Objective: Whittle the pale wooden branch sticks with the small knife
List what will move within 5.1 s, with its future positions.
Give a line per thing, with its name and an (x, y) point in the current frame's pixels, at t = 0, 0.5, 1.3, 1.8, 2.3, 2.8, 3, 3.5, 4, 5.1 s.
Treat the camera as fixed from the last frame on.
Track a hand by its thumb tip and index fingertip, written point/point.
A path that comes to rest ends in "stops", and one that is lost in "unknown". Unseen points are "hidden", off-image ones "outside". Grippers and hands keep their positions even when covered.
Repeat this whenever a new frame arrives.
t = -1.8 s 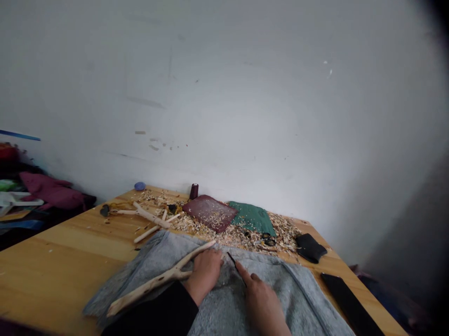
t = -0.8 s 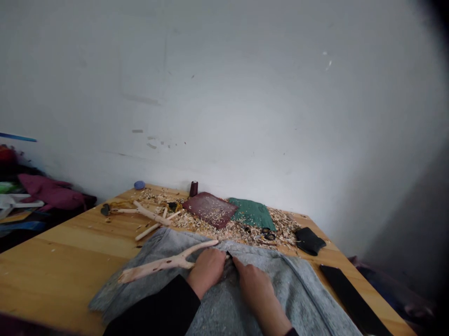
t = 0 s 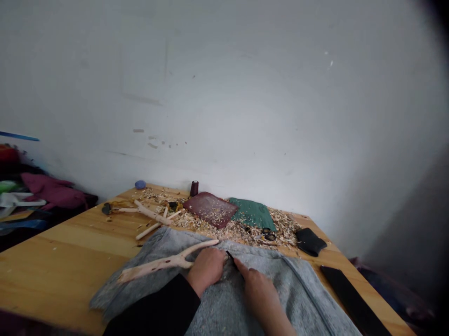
pale forked wooden branch: (175, 260) (175, 261) (175, 262) (175, 262) (173, 265) (172, 267) (172, 268) (175, 264) (167, 271) (175, 260)
right hand: (253, 281)/(236, 260) (241, 270)/(231, 258) (238, 270)/(230, 258) (245, 279)/(233, 262) (244, 271)/(234, 256) (255, 286)/(236, 259) (254, 285)/(236, 259) (244, 272)/(234, 259) (253, 285)/(238, 257) (242, 273)/(232, 260)

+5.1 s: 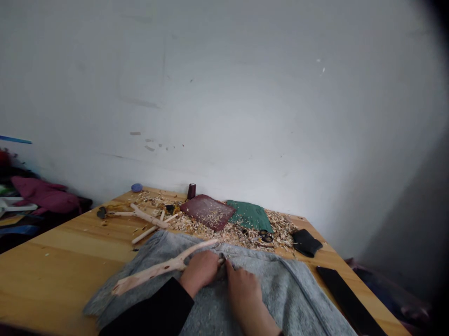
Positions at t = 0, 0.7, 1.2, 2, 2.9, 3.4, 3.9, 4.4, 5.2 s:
pale forked wooden branch: (173, 264) (172, 266) (173, 270) (169, 268) (172, 268) (173, 271) (173, 269) (169, 272) (172, 266)
small dark knife: (225, 261) (229, 264) (227, 259) (239, 269) (232, 268) (229, 264) (230, 266) (235, 266) (232, 266)
right hand: (240, 275)/(229, 263) (244, 283)/(231, 265) (235, 270)/(227, 257) (253, 293)/(241, 263) (254, 292)/(236, 268) (237, 276)/(228, 264) (247, 290)/(232, 270) (255, 290)/(237, 264) (250, 292)/(233, 268)

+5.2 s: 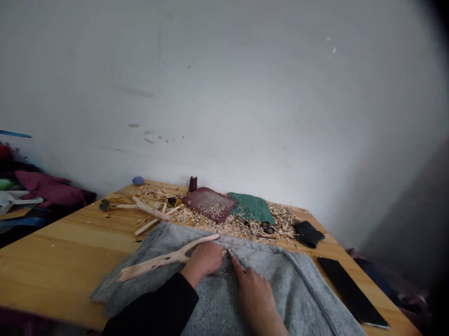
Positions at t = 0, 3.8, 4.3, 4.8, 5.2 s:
pale forked wooden branch: (174, 257) (178, 268) stops
left hand: (223, 252)/(220, 258) (225, 256)/(230, 250) (222, 254)/(228, 251) stops
right hand: (251, 281)/(234, 258) (241, 267)/(232, 253) (245, 275)/(233, 258) (245, 267)/(235, 252) (253, 279)/(240, 250)

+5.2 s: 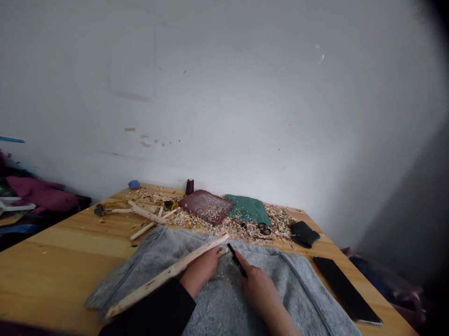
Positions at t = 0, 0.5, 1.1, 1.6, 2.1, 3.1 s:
pale forked wooden branch: (172, 272) (174, 270) (176, 269) (176, 272) (172, 270) (173, 260)
small dark knife: (236, 260) (235, 263) (228, 254) (230, 258) (235, 261) (234, 261)
right hand: (249, 281)/(237, 252) (250, 281)/(236, 257) (240, 267)/(231, 254) (245, 279)/(232, 260) (249, 278)/(236, 256) (250, 281)/(236, 257)

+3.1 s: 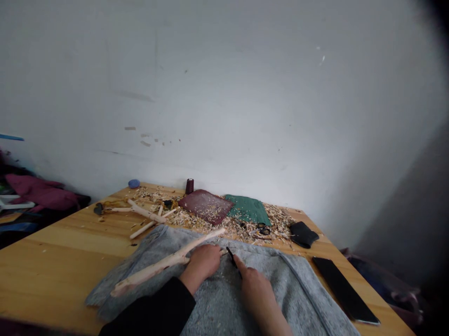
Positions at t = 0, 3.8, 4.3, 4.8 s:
pale forked wooden branch: (173, 259) (172, 269) (172, 268) (175, 265)
right hand: (250, 280)/(236, 256) (253, 287)/(241, 258) (252, 289)/(239, 259) (245, 270)/(233, 259)

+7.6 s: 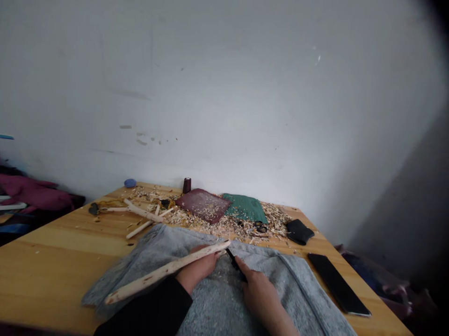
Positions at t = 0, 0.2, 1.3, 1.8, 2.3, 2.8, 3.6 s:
pale forked wooden branch: (170, 268) (169, 268) (172, 268) (169, 267) (170, 262) stops
small dark knife: (236, 263) (235, 264) (230, 258) (238, 264) (235, 263) (231, 260) (228, 257)
right hand: (249, 286)/(237, 257) (249, 286)/(236, 258) (236, 267)/(228, 253) (250, 286)/(238, 257) (247, 283)/(236, 255) (245, 276)/(233, 257) (242, 276)/(230, 257)

